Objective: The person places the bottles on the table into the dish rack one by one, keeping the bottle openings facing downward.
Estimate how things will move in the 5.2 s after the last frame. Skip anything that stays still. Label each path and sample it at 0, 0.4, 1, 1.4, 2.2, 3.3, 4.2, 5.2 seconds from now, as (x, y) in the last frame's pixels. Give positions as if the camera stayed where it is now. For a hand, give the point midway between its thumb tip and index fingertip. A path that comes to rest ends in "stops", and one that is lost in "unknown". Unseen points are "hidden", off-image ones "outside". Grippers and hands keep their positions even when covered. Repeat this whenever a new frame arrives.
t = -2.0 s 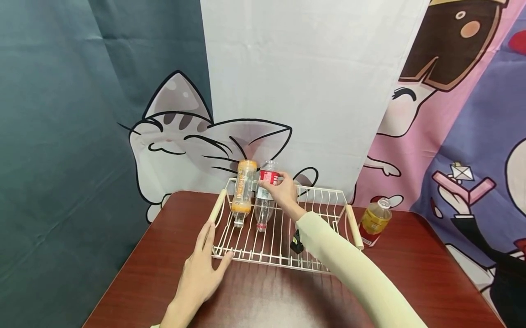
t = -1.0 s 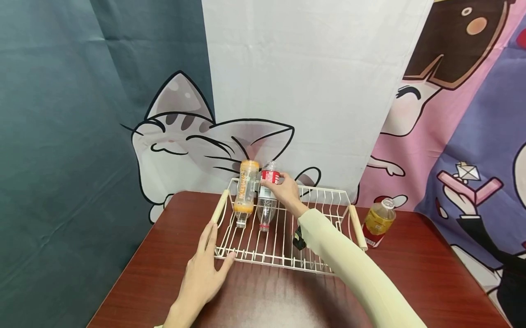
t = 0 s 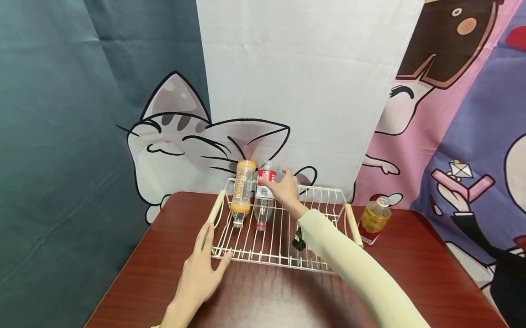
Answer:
right hand: (271, 173) (276, 166) (294, 175) (317, 193) (363, 225) (404, 227) (377, 220) (376, 225)

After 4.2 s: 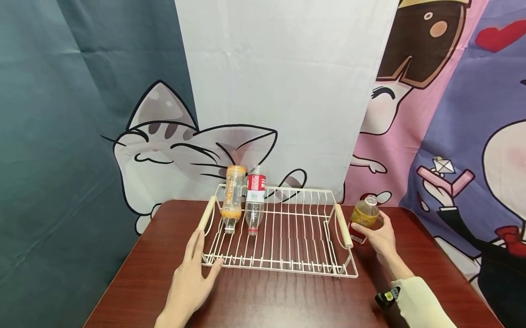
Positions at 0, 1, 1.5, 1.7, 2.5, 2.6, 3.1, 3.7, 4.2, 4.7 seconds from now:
bottle with yellow and red label: (363, 220) (369, 221) (377, 223) (381, 225) (393, 235) (392, 235) (388, 231) (383, 227) (358, 227) (336, 230)
right hand: (367, 219) (366, 223) (373, 225) (376, 227) (384, 236) (383, 237) (383, 234) (380, 228) (365, 227) (344, 229)

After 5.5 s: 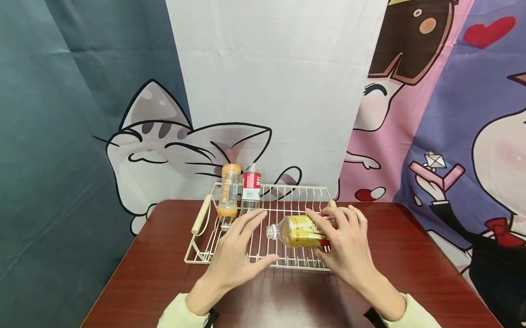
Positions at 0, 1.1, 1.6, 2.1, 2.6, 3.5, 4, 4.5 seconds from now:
bottle with yellow and red label: (303, 231) (294, 241) (285, 233) (282, 228) (281, 226) (289, 228) (292, 227) (296, 228)
left hand: (272, 236) (287, 244) (271, 239) (267, 241) (272, 239) (277, 245) (259, 249) (217, 239)
right hand: (313, 231) (301, 239) (309, 229) (333, 217) (315, 214) (303, 213) (306, 209) (313, 207)

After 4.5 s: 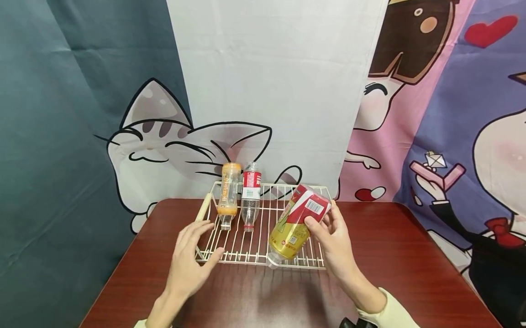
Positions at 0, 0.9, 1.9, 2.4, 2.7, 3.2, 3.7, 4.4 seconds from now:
bottle with yellow and red label: (296, 227) (296, 216) (291, 178) (285, 180) (284, 180) (281, 185) (277, 193) (274, 202)
left hand: (217, 238) (205, 236) stops
right hand: (313, 206) (308, 199) (298, 160) (292, 162) (292, 162) (286, 168) (282, 175) (278, 185)

